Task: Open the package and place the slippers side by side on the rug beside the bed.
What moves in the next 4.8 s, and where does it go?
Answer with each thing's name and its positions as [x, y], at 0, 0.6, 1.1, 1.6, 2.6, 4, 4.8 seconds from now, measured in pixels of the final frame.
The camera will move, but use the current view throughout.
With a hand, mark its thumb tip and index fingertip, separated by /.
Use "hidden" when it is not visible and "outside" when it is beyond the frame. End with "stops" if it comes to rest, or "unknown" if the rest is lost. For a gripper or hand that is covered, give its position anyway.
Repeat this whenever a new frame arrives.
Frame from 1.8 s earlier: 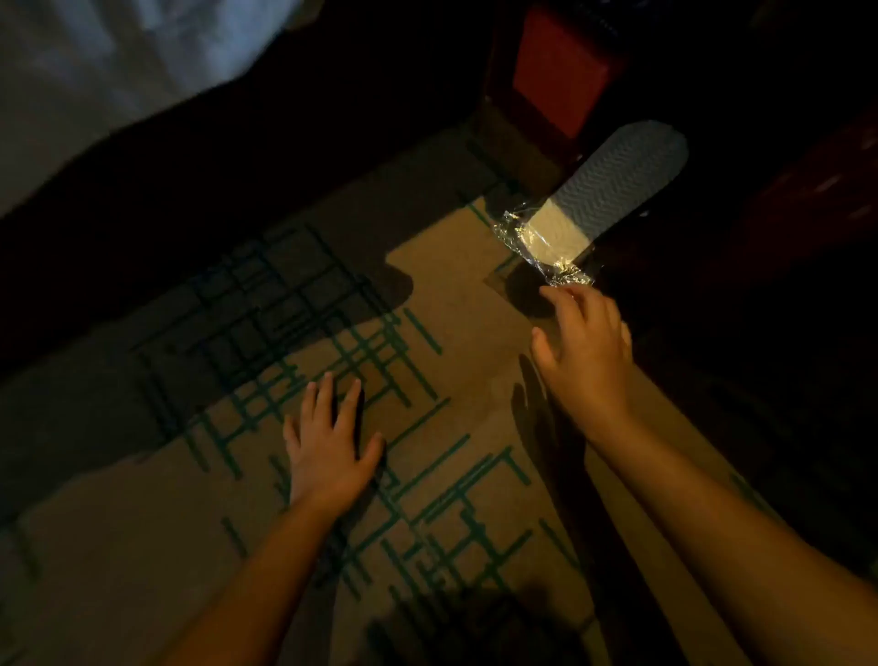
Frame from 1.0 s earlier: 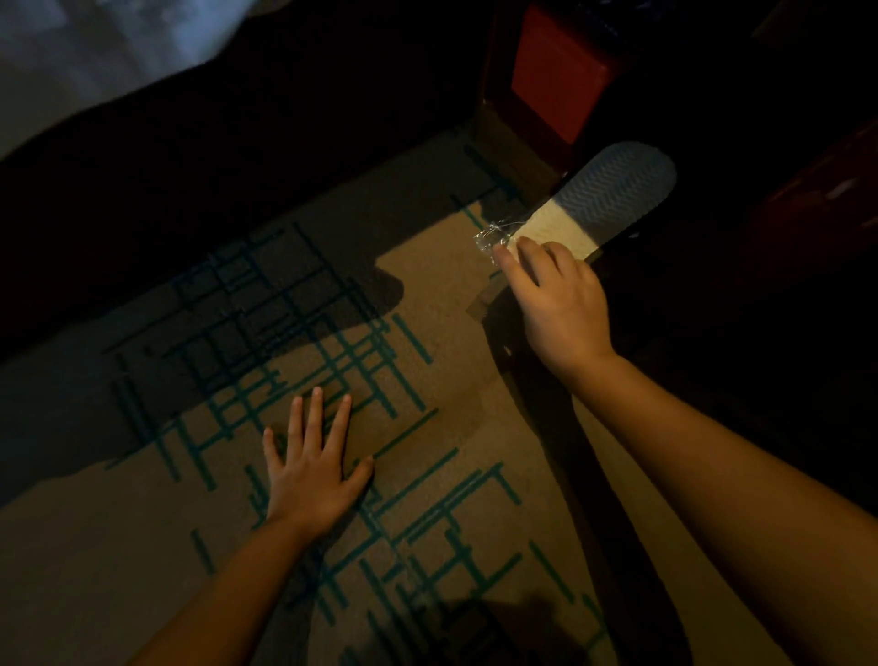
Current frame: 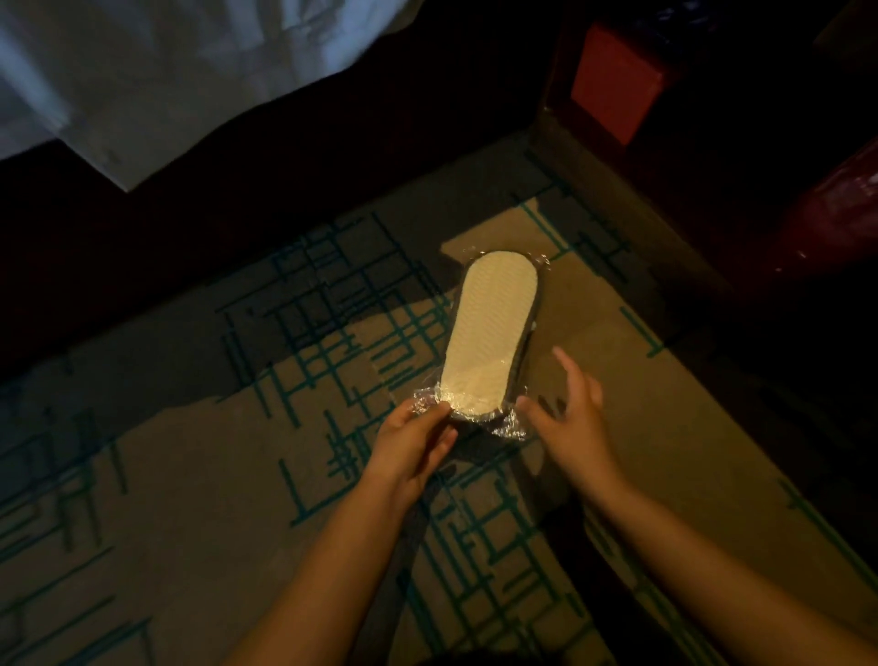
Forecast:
white slipper with grey trim: [490, 334] [485, 353] [496, 353] [473, 330] [338, 373] [371, 393] [430, 366]
clear plastic wrapper: [487, 343] [484, 359] [495, 358] [478, 350] [353, 374] [314, 365] [261, 434]
left hand: [446, 403]/[444, 392] [432, 419]/[421, 384] [456, 437]/[460, 427] [388, 402]/[399, 406] [391, 409]/[390, 407] [342, 405]/[343, 399] [242, 499]/[183, 490]
right hand: [515, 397]/[550, 342] [498, 412]/[504, 404] [502, 407]/[503, 405] [511, 394]/[509, 383] [455, 440]/[441, 427] [474, 411]/[466, 407] [538, 386]/[526, 380]

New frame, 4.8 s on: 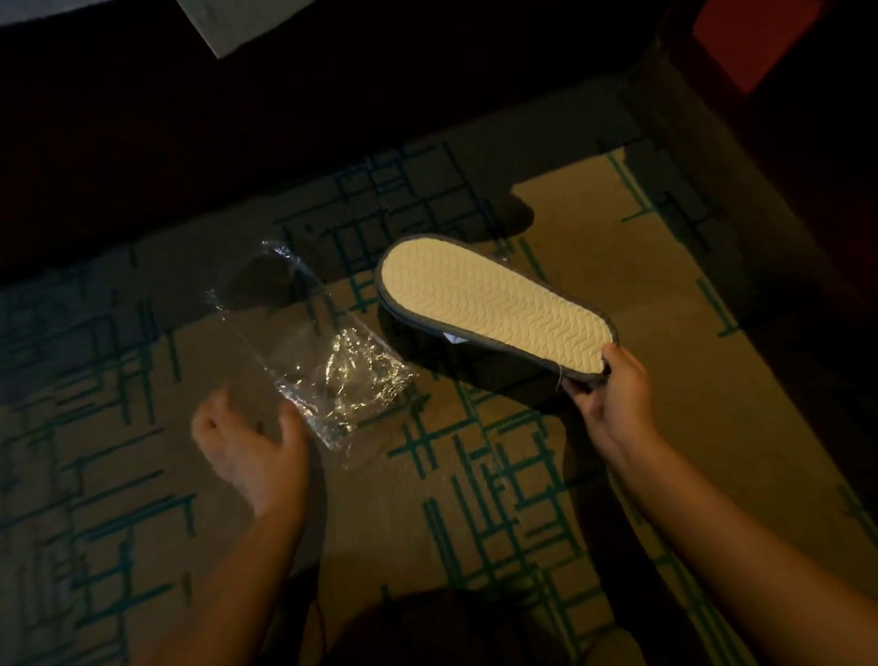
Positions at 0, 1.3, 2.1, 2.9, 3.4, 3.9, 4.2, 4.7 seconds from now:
white slipper with grey trim: [494, 305] [504, 349] [474, 304] [445, 331] [443, 333] [443, 328] [436, 317] [404, 263]
white slipper with grey trim: hidden [539, 365] [501, 321] [550, 278] [540, 312] [517, 302] [512, 295] [478, 232]
clear plastic wrapper: [313, 346] [198, 347] stops
left hand: [292, 402]/[238, 384] [453, 431]/[451, 397] [465, 402]/[463, 366] [472, 430]/[455, 364] [474, 424]/[445, 356] [482, 426]/[469, 362] [476, 412]/[466, 355] [444, 348]/[429, 296]
right hand: [599, 346]/[589, 337] [561, 353]/[551, 347] [508, 390]/[511, 366] [600, 353]/[593, 323] [551, 402]/[547, 332] [541, 402]/[517, 341] [544, 395]/[513, 344] [499, 316]/[473, 279]

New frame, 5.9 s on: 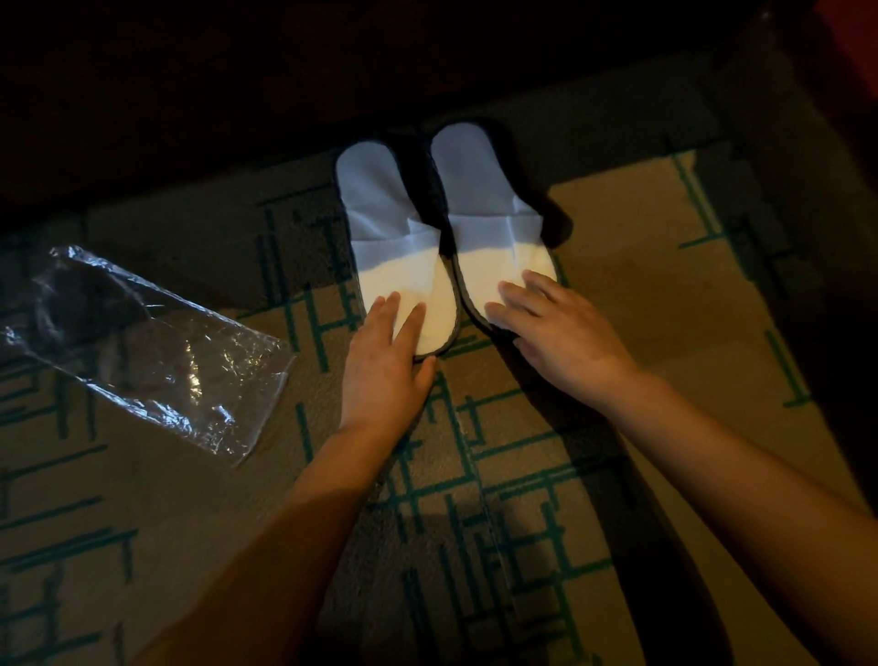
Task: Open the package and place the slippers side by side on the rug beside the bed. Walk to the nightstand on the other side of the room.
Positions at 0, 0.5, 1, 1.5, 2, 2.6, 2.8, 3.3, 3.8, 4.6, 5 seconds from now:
left hand: [430, 361]/[412, 303] [424, 410]/[414, 399] unknown
right hand: [518, 336]/[486, 301] [522, 389]/[531, 374] unknown

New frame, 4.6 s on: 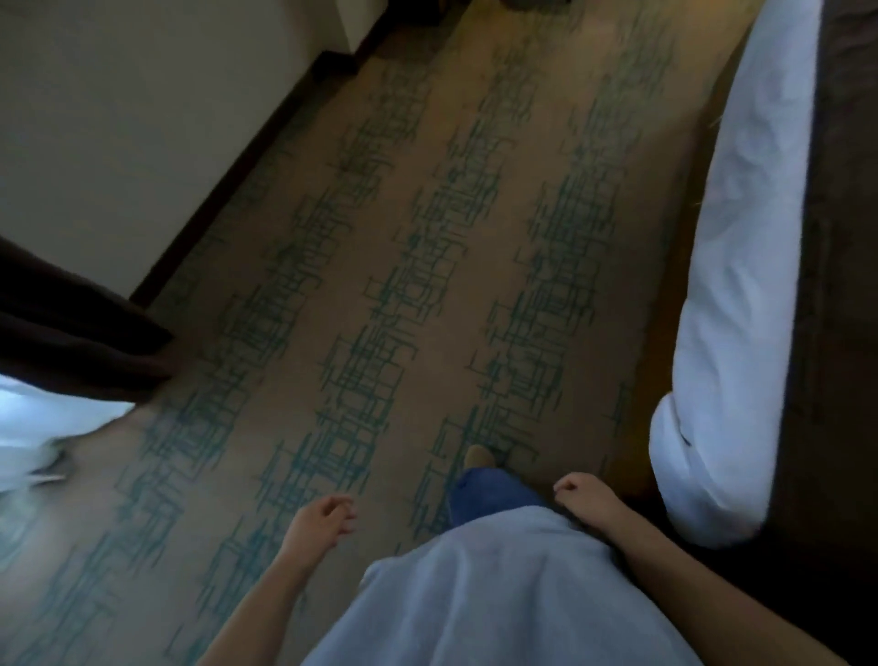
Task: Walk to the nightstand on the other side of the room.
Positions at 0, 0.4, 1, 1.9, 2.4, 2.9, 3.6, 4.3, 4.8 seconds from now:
left hand: [341, 507]/[353, 506] [365, 342]/[374, 340] [415, 105]/[419, 116] outside outside outside outside outside outside
right hand: [559, 495]/[553, 503] [537, 305]/[535, 312] [543, 179]/[541, 183] outside outside outside outside outside outside

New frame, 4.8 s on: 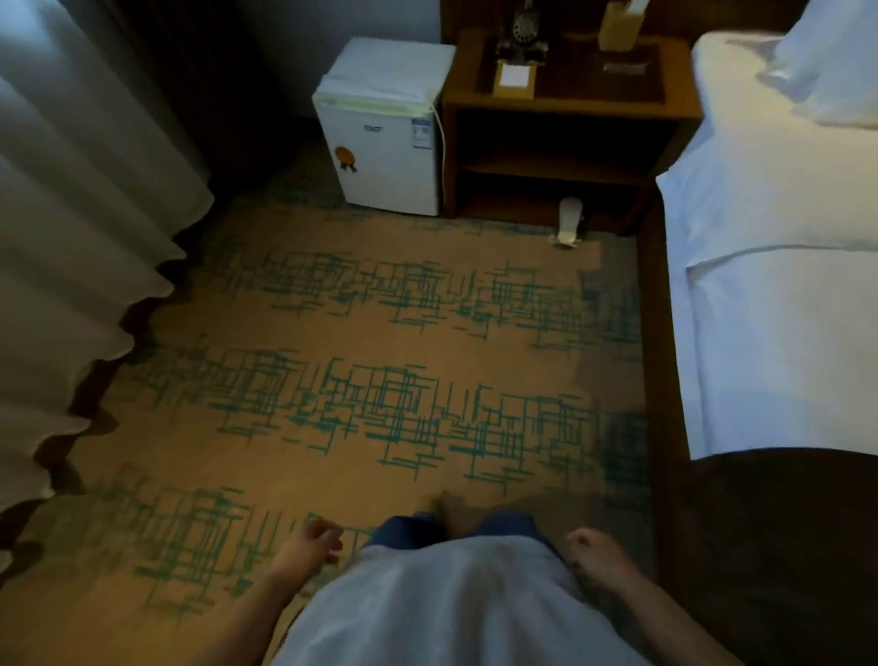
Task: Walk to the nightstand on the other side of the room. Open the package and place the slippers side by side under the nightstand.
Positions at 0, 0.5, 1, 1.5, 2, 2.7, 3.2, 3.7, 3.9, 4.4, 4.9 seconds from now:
clear plastic wrapper: [568, 224] [568, 224] [568, 224] [568, 224] [568, 224] [568, 224] [568, 224] [564, 222] [564, 223] [555, 238] [557, 243]
stacked pair of white slippers: [569, 220] [569, 220] [569, 220] [569, 220] [569, 220] [569, 220] [569, 220] [565, 218] [565, 220] [556, 236] [558, 240]
left hand: [335, 531]/[341, 539] [418, 312]/[428, 316] [473, 242]/[483, 245] [490, 134]/[495, 143] [522, 163]/[526, 168] [526, 230]/[524, 225] [534, 260]/[530, 246] [534, 257]/[529, 243] [534, 257]/[530, 242] [543, 257]/[543, 253] [543, 257]/[539, 251]
right hand: [573, 543]/[569, 554] [605, 389]/[598, 396] [632, 238]/[624, 247] [603, 212]/[603, 211] [617, 189]/[612, 186] [576, 238]/[578, 234] [567, 250]/[572, 236] [568, 247]/[560, 230] [565, 248]/[559, 234] [549, 265]/[547, 251] [559, 255]/[561, 251]

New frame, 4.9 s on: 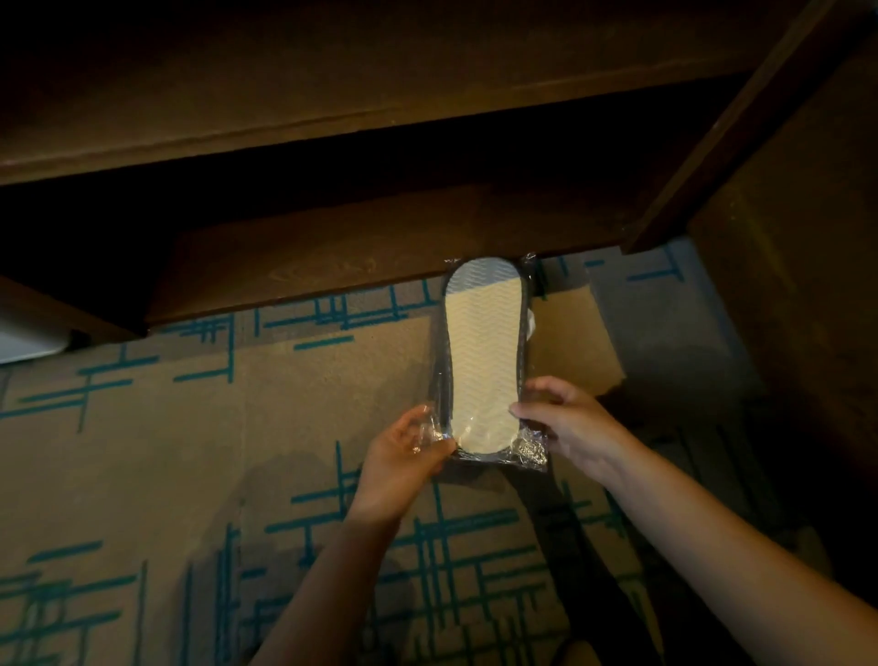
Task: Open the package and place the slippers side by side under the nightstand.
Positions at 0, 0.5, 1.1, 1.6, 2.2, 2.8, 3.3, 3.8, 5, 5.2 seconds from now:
clear plastic wrapper: [486, 363] [480, 345] [495, 339] [462, 364] [354, 399] [354, 394] [350, 399] [283, 387] [225, 407] [202, 391]
stacked pair of white slippers: [484, 354] [479, 339] [498, 320] [454, 344] [344, 390] [352, 389] [348, 399] [384, 398] [454, 408] [455, 403]
left hand: [452, 444]/[432, 403] [431, 433]/[436, 406] [454, 464]/[461, 453] [392, 432]/[401, 426] [389, 437]/[370, 423] [392, 429]/[381, 419] [396, 438]/[379, 426] [341, 426]/[327, 415] [331, 493]/[313, 443] [320, 459]/[296, 412]
right hand: [507, 412]/[507, 393] [505, 400]/[507, 370] [516, 380]/[520, 352] [501, 403]/[495, 369] [466, 432]/[462, 422] [450, 432]/[447, 409] [445, 424]/[451, 402] [496, 408]/[504, 382] [478, 458]/[470, 370] [477, 458]/[487, 370]

